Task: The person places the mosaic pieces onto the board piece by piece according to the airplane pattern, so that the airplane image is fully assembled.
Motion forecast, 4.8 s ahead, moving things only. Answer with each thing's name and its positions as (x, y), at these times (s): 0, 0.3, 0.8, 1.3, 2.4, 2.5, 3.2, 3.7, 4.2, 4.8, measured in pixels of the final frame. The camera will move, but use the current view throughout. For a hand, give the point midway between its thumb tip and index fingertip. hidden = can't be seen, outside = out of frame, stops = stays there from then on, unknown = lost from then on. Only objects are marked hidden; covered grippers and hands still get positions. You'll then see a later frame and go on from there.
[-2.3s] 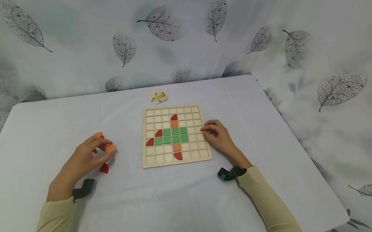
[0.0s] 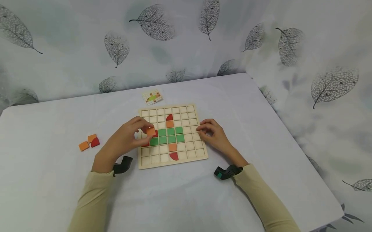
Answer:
orange square tile: (151, 132) (158, 131) (169, 130) (179, 128) (191, 128) (190, 129) (187, 130) stops
left hand: (153, 134) (161, 133) (171, 131) (181, 130) (193, 129) (192, 130) (187, 131) (189, 131) (190, 131) (187, 133)

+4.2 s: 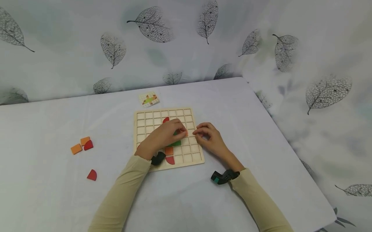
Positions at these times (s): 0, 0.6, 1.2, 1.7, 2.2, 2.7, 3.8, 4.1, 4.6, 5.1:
left hand: (187, 135) (185, 137) (170, 136) (156, 137) (142, 139) (133, 141) (103, 144) (97, 144) (87, 146) (80, 150)

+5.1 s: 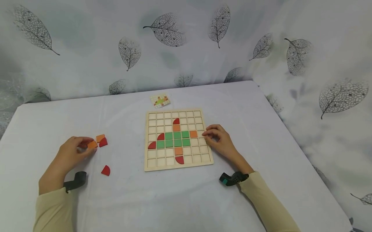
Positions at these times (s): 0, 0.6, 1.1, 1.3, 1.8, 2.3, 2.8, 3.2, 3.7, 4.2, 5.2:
orange square tile: (92, 145) (91, 145) (90, 143) (91, 142) (99, 139) (105, 139) (118, 138) (125, 134) (135, 130) (149, 128) (170, 132)
left hand: (96, 146) (94, 146) (94, 144) (94, 143) (101, 141) (108, 141) (121, 139) (127, 136) (135, 132) (149, 130) (172, 134)

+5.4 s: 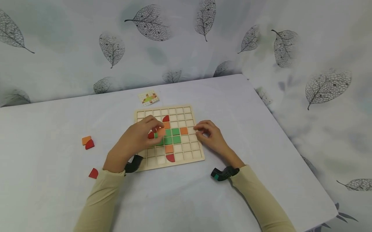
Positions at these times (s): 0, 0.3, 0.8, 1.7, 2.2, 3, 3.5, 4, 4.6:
orange square tile: (161, 132) (166, 133) (173, 133) (182, 135) (185, 138) stops
left hand: (163, 133) (168, 134) (175, 135) (185, 137) (187, 139) (188, 140) (186, 141) (183, 144) (167, 146)

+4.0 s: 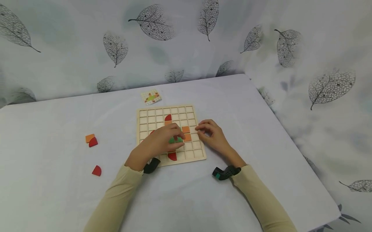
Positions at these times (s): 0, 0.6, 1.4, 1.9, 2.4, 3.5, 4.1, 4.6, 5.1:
left hand: (185, 143) (170, 144) (140, 142) (120, 140) (105, 139) (90, 139) stops

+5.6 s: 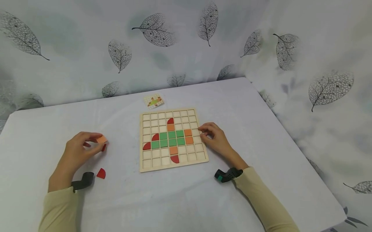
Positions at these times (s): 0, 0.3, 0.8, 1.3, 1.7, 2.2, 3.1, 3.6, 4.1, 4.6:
orange square tile: (102, 140) (106, 138) (113, 133) (120, 130) (130, 125) (146, 122) (171, 121) (180, 122) (194, 125) (196, 127)
left hand: (103, 141) (108, 140) (113, 135) (120, 132) (132, 128) (147, 124) (172, 125) (182, 125) (196, 127) (197, 129)

